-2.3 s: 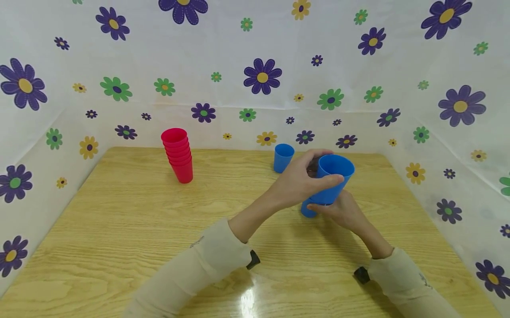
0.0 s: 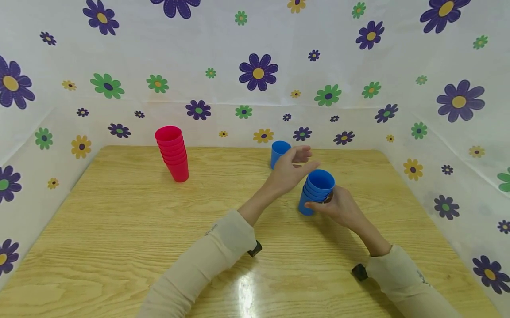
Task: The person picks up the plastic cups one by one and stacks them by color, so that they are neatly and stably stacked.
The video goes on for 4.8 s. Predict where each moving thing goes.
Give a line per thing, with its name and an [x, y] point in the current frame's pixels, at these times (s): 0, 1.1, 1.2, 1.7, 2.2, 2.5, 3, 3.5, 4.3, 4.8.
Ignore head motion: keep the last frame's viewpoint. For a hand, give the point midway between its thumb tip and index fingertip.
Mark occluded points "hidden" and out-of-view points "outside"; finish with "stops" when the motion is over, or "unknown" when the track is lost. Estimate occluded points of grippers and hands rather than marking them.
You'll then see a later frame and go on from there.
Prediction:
blue plastic cup: [280, 154] [280, 154] [280, 154] [280, 154] [280, 155] [280, 156] [275, 156] [267, 158] [260, 152] [284, 154]
left hand: [313, 155] [271, 140] [271, 140] [278, 145] [281, 148] [281, 149] [277, 149] [269, 150] [263, 143] [287, 143]

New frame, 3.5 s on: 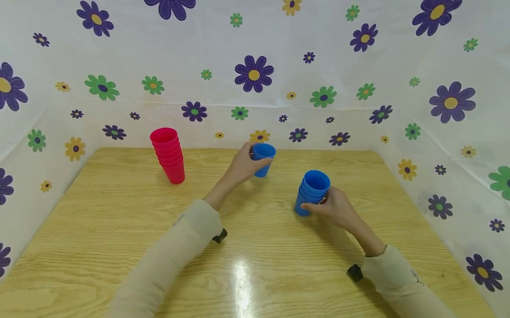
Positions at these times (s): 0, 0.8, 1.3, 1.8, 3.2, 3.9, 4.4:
blue plastic cup: [263, 159] [256, 153] [279, 155] [299, 152] [326, 165] [319, 178] [317, 174]
left hand: [265, 151] [259, 144] [282, 144] [301, 141] [328, 155] [324, 159] [293, 158]

